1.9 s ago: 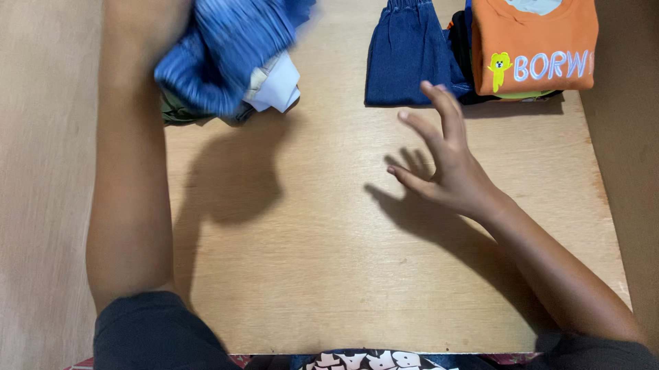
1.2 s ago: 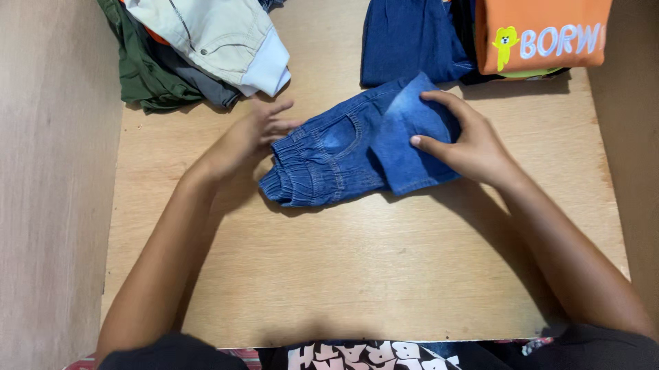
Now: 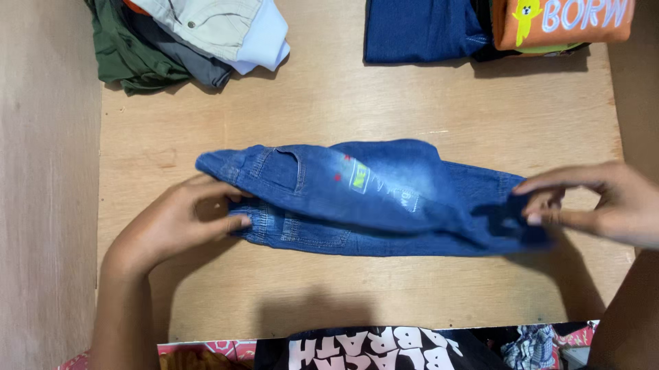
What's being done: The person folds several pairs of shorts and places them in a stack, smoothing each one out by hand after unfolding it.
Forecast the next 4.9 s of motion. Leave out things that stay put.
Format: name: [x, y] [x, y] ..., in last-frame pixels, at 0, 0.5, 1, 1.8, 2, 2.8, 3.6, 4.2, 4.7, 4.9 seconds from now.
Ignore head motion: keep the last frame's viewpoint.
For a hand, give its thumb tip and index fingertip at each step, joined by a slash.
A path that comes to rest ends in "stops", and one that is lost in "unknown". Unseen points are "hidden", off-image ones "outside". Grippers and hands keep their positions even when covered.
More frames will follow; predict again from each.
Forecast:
blue child's jeans with sneaker patches: [371, 200] [365, 203] [370, 187] [356, 164] [357, 166] [347, 193] [354, 160] [338, 145] stops
left hand: [249, 230]/[255, 201] [227, 171]/[225, 157] [225, 134]/[223, 119] [252, 239]/[250, 211] [248, 239]/[243, 220] [192, 259]/[215, 230] [190, 208]/[196, 199] [192, 149]/[186, 143] [205, 143]/[182, 125] [214, 159]/[179, 142]
right hand: [533, 226]/[518, 198] [476, 252]/[475, 235] [520, 150]/[514, 131] [486, 184]/[489, 168] [492, 126]/[503, 100] [489, 294]/[481, 259] [536, 95]/[541, 79] [487, 96]/[500, 44] [478, 101]/[484, 65] [475, 112]/[488, 71]

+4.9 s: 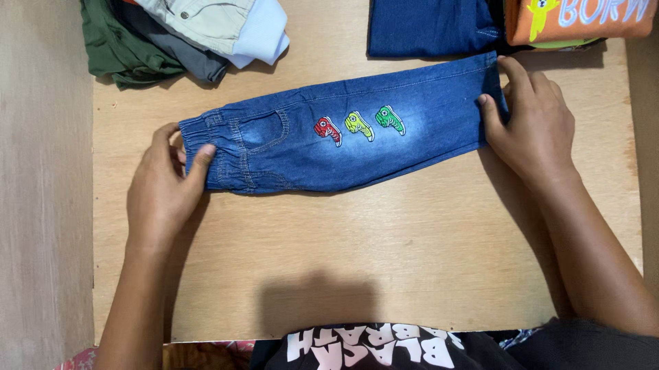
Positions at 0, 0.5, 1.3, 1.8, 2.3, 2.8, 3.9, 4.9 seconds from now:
blue child's jeans with sneaker patches: [343, 133] [360, 135] [306, 138] [303, 141] [316, 143] [302, 162] [330, 139] [390, 27]
left hand: [211, 144]/[173, 126] [224, 134]/[187, 104] [218, 134]/[189, 114] [216, 133]/[189, 115] [217, 135]/[204, 122] [262, 162]/[256, 131] [257, 152]/[255, 125] [342, 12]/outside
right hand: [485, 100]/[503, 56] [508, 125]/[542, 67] [357, 163]/[344, 135] [365, 147]/[353, 112] [414, 135]/[411, 90] [317, 134]/[307, 93] [318, 201]/[301, 171] [435, 51]/[467, 1]

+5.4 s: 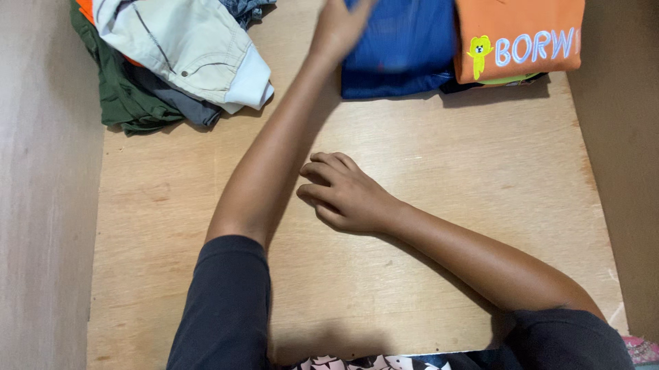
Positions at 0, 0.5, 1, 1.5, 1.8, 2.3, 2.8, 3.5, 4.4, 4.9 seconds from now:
cream child's pants with white cuffs: [180, 46] [180, 46] [180, 46] [180, 46] [182, 43] [274, 69] [394, 60] [392, 94] [359, 128] [350, 171]
left hand: [370, 0]/outside [430, 39]/outside [384, 36]/outside [175, 23]/outside outside [238, 46]/outside [298, 75]/outside [323, 110]/[367, 47] [247, 144]/[235, 131] [221, 224]/[221, 213]
right hand: [313, 201]/[302, 195] [317, 203]/[303, 192] [315, 201]/[302, 192] [312, 200]/[301, 193] [311, 199]/[301, 194] [349, 138]/[323, 109] [501, 59]/[510, 17] [582, 57]/[541, 29] [534, 106]/[510, 107] [554, 202]/[541, 204]

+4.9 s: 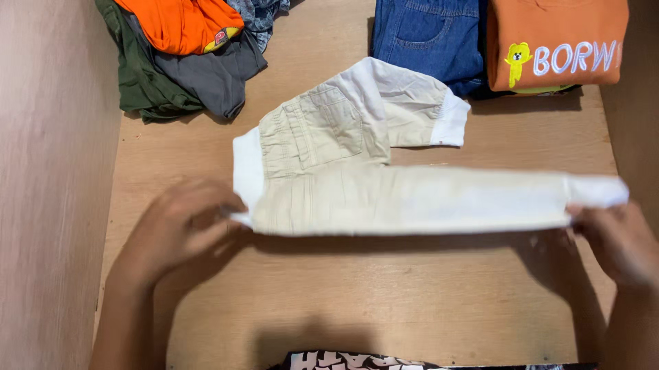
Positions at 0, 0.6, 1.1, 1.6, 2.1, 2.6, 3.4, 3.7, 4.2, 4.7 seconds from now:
cream child's pants with white cuffs: [366, 170] [353, 192] [352, 190] [353, 191] [323, 204] [323, 203] [342, 177] [335, 150] [327, 148] [334, 164]
left hand: [237, 218]/[237, 208] [251, 197]/[237, 185] [261, 180]/[244, 155] [253, 171]/[237, 148] [214, 168]/[195, 142] [227, 238]/[214, 202] [182, 212]/[190, 207] [175, 141]/[180, 146] [212, 150]/[180, 124] [219, 166]/[186, 122]
right hand: [574, 207]/[560, 208] [531, 183]/[535, 169] [451, 149]/[452, 132] [515, 137]/[519, 127] [485, 199]/[489, 179] [481, 286]/[481, 258] [550, 164]/[539, 166] [523, 94]/[512, 96] [464, 127]/[468, 103] [475, 150]/[480, 119]

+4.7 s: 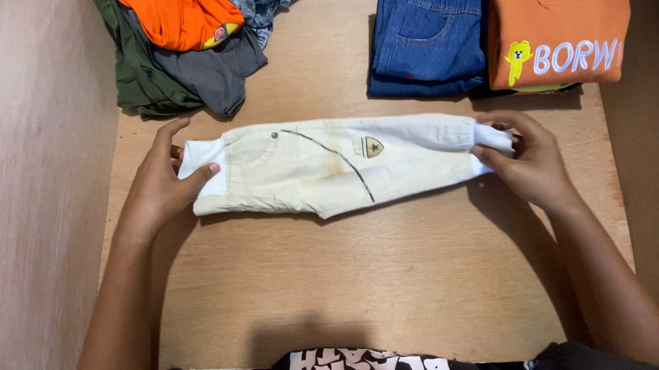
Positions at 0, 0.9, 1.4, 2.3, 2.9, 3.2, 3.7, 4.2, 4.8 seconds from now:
cream child's pants with white cuffs: [335, 164] [330, 163] [301, 169] [298, 171] [307, 173] [348, 167] [331, 170] [318, 169] [323, 174]
left hand: [218, 167]/[185, 122] [380, 217]/[395, 187] [376, 218]/[378, 204] [363, 214]/[374, 172] [316, 201]/[322, 180] [284, 179]/[284, 161] [295, 179]/[297, 157] [262, 159]/[267, 133] [300, 210]/[299, 195]
right hand: [474, 150]/[479, 120] [455, 131]/[472, 89] [363, 175]/[347, 141] [378, 168]/[373, 127] [393, 165]/[391, 128] [438, 155]/[437, 117] [342, 149]/[322, 130] [298, 204]/[282, 177] [325, 201]/[308, 152]

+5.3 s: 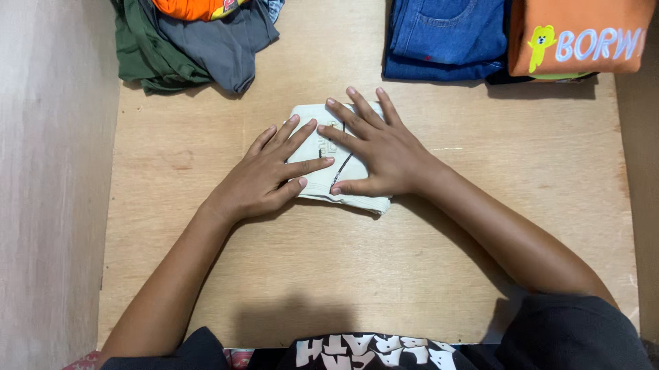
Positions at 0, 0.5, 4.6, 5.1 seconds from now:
cream child's pants with white cuffs: [337, 156] [342, 146] outside outside
left hand: [309, 180]/[329, 164] [270, 136]/[294, 123] unknown
right hand: [332, 195]/[320, 131] [347, 207]/[338, 172] [386, 156]/[376, 133] [388, 153]/[377, 130]

